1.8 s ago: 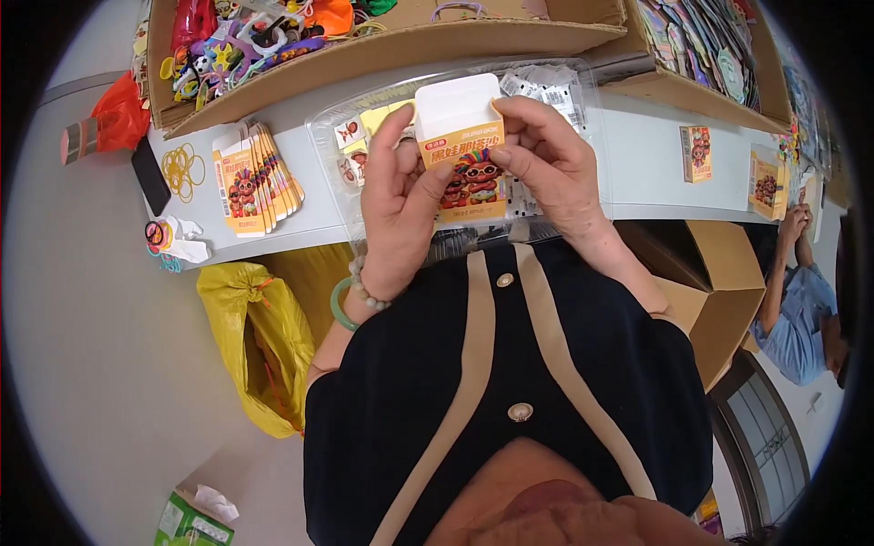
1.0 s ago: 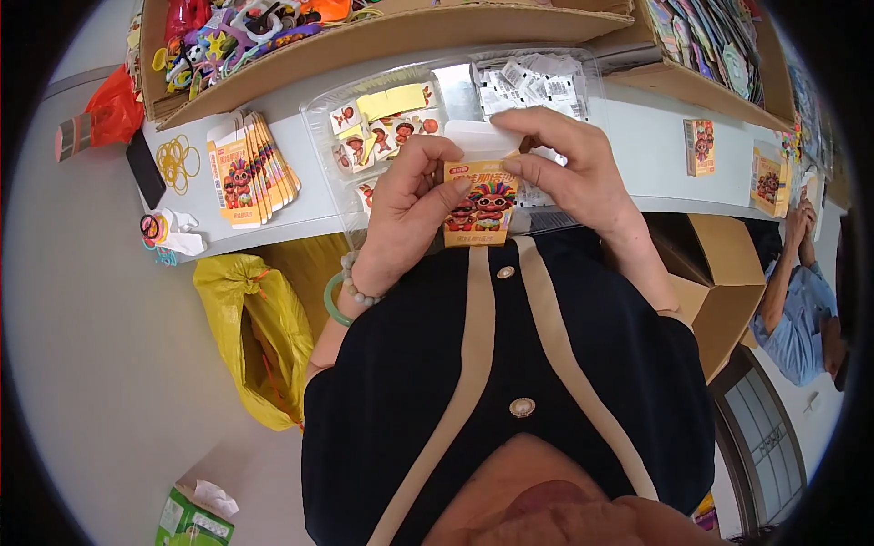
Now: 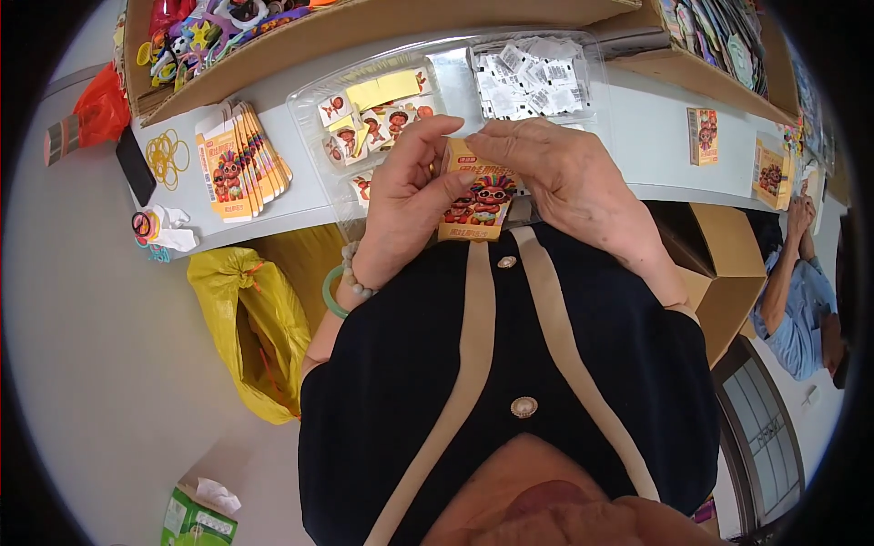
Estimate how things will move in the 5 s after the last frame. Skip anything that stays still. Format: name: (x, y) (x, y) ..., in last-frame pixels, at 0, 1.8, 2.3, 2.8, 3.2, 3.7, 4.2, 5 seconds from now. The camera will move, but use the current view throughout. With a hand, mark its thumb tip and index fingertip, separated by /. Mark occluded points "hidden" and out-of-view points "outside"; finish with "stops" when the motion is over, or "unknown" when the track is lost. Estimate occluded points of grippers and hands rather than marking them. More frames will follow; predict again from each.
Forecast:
orange cartoon-printed carton: (478, 195) (467, 124) (469, 96) (496, 107) (490, 124) (470, 127) (482, 134) (444, 92)
pastel blue card: hidden hidden outside (538, 70) (512, 111) hidden hidden hidden
purple loop and small toys: outside outside outside outside outside outside outside (443, 1)
left hand: (471, 177)/(462, 123) (495, 179)/(495, 112) (477, 124)/(479, 97) (501, 149)/(499, 119) (492, 164)/(494, 125) (465, 164)/(466, 110) (468, 171)/(466, 123) (448, 125)/(445, 93)
right hand: (522, 160)/(479, 140) (634, 39)/(635, 27) outside (624, 96)/(612, 80) (608, 109)/(581, 89) outside outside outside

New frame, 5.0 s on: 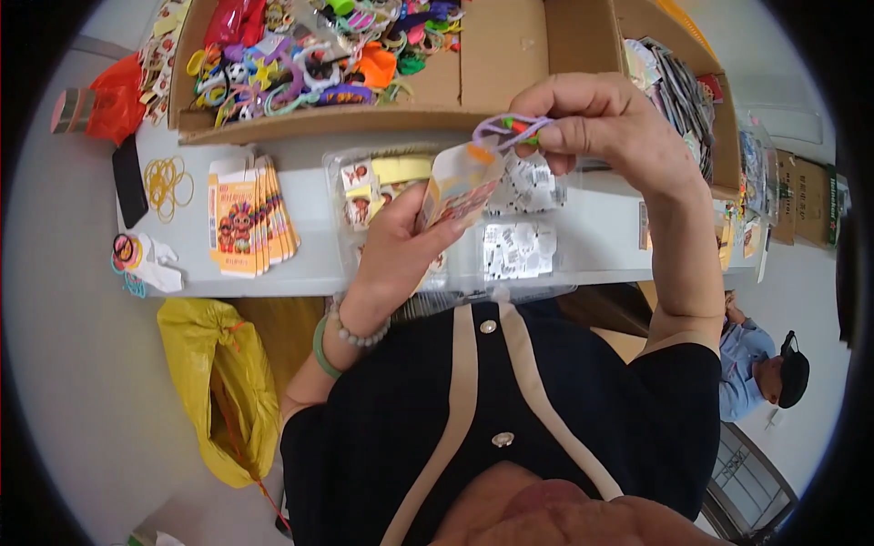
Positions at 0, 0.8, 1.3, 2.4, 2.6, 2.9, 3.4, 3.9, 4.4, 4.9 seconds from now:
orange cartoon-printed carton: (459, 191) (480, 224) (471, 216) (486, 233) (479, 234) (473, 220) (365, 201) (356, 196) (391, 195) (449, 221)
purple loop and small toys: (507, 132) (500, 226) hidden hidden hidden hidden hidden hidden hidden hidden
small white sachet: hidden hidden hidden (515, 218) (496, 223) (499, 208) hidden hidden hidden hidden
yellow-backed sticker: hidden hidden hidden hidden hidden hidden hidden (428, 246) (481, 202) (463, 223)
left hand: (460, 221)/(457, 191) (492, 258)/(497, 215) (465, 245)/(467, 205) (481, 256)/(487, 216) (481, 256)/(487, 217) (464, 249)/(464, 207) (372, 227)/(350, 187) (365, 223)/(349, 185) (399, 227)/(391, 193) (454, 246)/(456, 206)
right hand: (539, 133)/(516, 124) (539, 232)/(513, 217) (538, 203)/(537, 189) (529, 205)/(535, 204) (521, 226)/(524, 217) (528, 216)/(518, 204) (436, 257)/(422, 248) (443, 244)/(441, 236) (489, 210)/(478, 195) (495, 225)/(471, 212)

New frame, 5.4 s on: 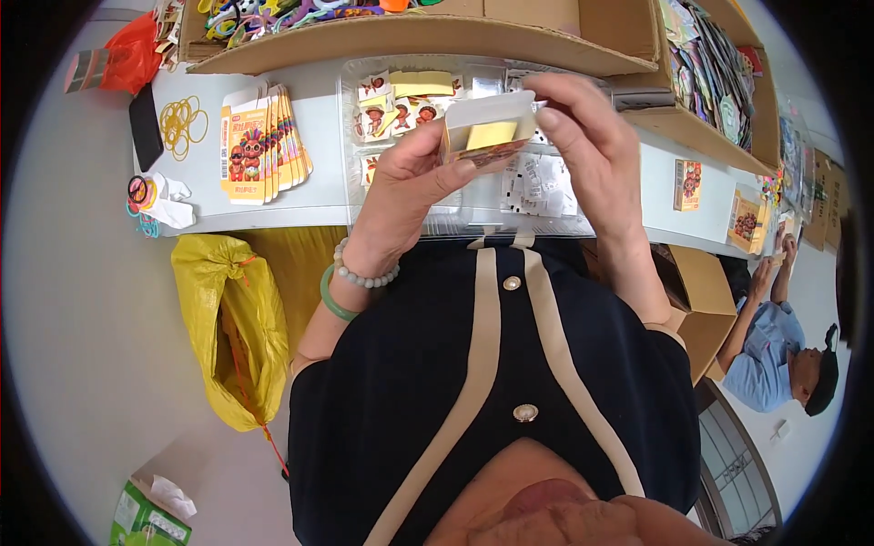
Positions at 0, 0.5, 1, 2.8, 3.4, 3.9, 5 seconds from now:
orange cartoon-printed carton: (489, 136) (483, 147) (483, 178) (483, 174) (485, 170) (482, 177) (570, 173)
yellow-backed sticker: (490, 135) (482, 154) hidden hidden hidden hidden hidden
left hand: (477, 166)/(482, 123) (456, 153)/(474, 126) (465, 145)/(494, 136) (480, 157)/(483, 147) (465, 148)/(481, 136) (462, 147)/(475, 140) (468, 164)/(477, 158)
right hand: (545, 120)/(530, 91) (506, 145)/(480, 125) (506, 172)/(495, 142) (502, 153)/(496, 145) (511, 145)/(498, 135) (512, 169)/(494, 142) (580, 178)/(578, 132)

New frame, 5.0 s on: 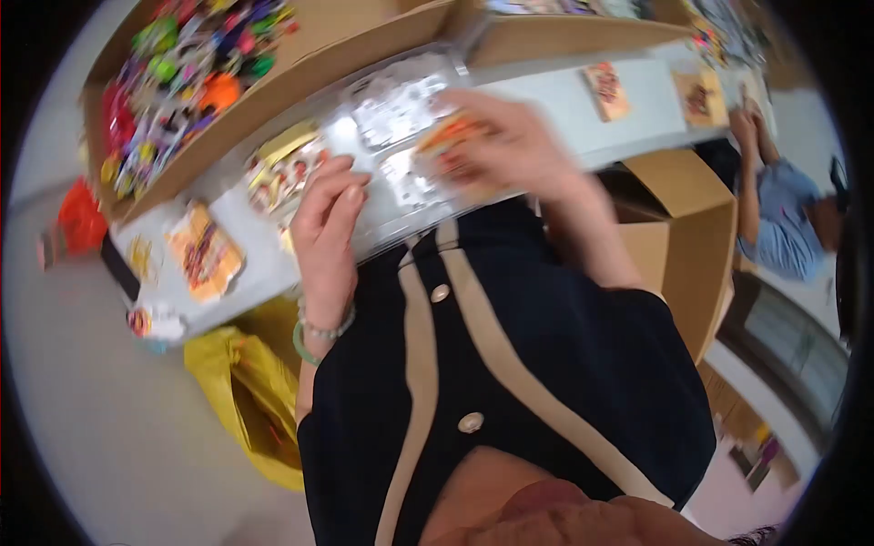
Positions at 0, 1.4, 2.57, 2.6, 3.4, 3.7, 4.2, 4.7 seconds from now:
orange cartoon-printed carton: (453, 147) (593, 96) stops
orange cartoon-printed carton: (201, 254) (180, 258) (331, 208) (323, 210) (368, 170) (369, 168) (379, 207) (365, 206)
left hand: (346, 191)/(353, 181) (209, 239)/(155, 261) (293, 216)/(365, 157) (273, 228)/(362, 154) (351, 171)/(348, 139) (350, 171)/(336, 128) (355, 195)/(340, 159) (353, 184)/(340, 148)
right hand: (469, 147)/(450, 103) (419, 144)/(401, 126) (381, 184)/(350, 159) (378, 166)/(344, 139) (388, 137)/(381, 103) (391, 137)/(381, 90) (402, 170)/(402, 154) (394, 172)/(391, 159)

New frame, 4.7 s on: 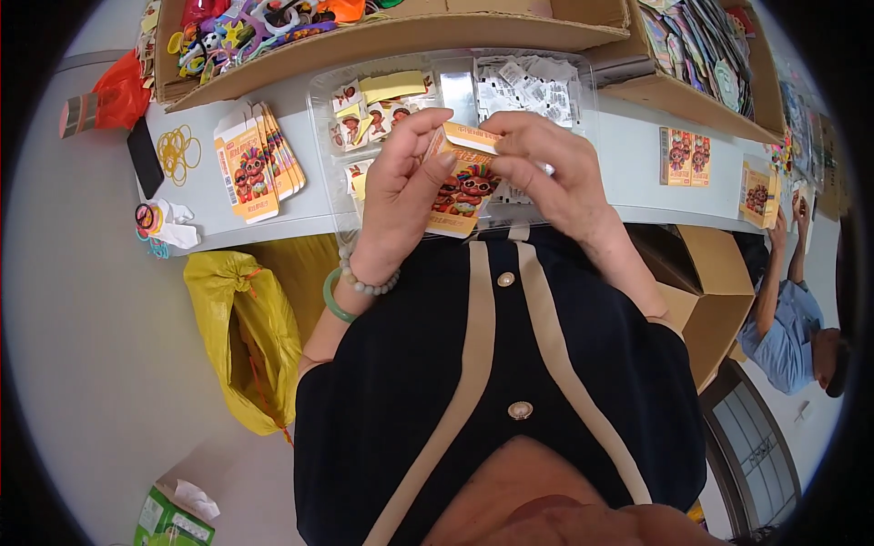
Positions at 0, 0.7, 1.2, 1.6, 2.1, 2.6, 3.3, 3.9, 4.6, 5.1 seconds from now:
orange cartoon-printed carton: (462, 186) (472, 184) (472, 188) (468, 187) (467, 189) (469, 183) (471, 190) (457, 184) (464, 178) (478, 198)
left hand: (454, 158)/(451, 118) (455, 158)/(449, 113) (458, 161)/(468, 121) (454, 156)/(455, 111) (451, 158)/(454, 115) (453, 157)/(452, 112) (456, 167)/(457, 120) (435, 147)/(434, 106) (443, 151)/(423, 92) (470, 170)/(461, 103)
right hand: (499, 163)/(500, 149) (494, 137)/(477, 123) (485, 138)/(476, 127) (490, 143)/(468, 125) (497, 149)/(466, 130) (505, 142)/(490, 136) (507, 155)/(486, 142) (499, 154)/(482, 134) (517, 155)/(502, 130) (499, 160)/(484, 150)

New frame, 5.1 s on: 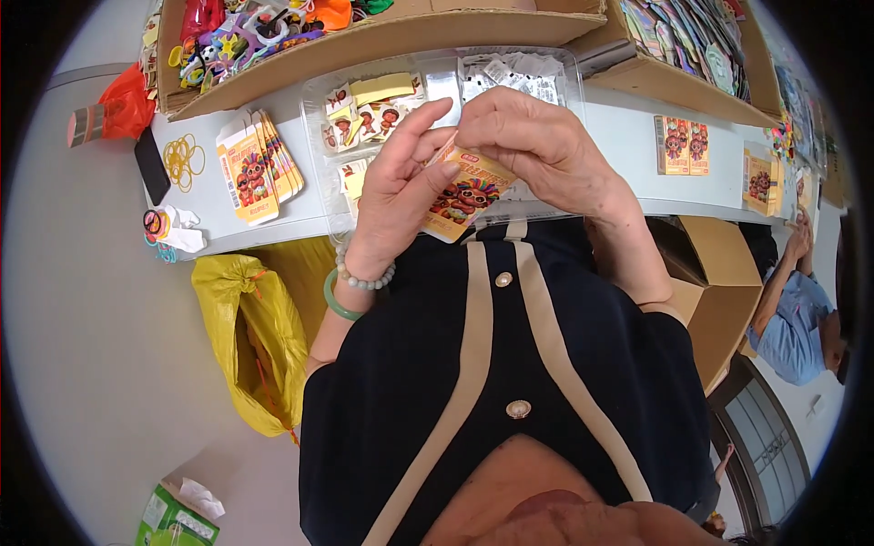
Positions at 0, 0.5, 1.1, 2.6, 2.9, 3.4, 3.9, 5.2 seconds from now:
orange cartoon-printed carton: (466, 191) (469, 190) (461, 186) (460, 180) (451, 179) (474, 117) (456, 109) (456, 104)
left hand: (457, 164)/(446, 99) (464, 159)/(450, 95) (456, 157)/(433, 96) (445, 146)/(442, 99) (428, 136)/(429, 104) (452, 143)/(449, 102) (442, 119)/(432, 84) (445, 116)/(437, 78)
right hand: (485, 153)/(468, 143) (498, 147)/(481, 144) (484, 137)/(475, 128) (491, 150)/(472, 131) (490, 136)/(469, 112) (509, 144)/(514, 114) (592, 25)/outside (621, 71)/(600, 43)

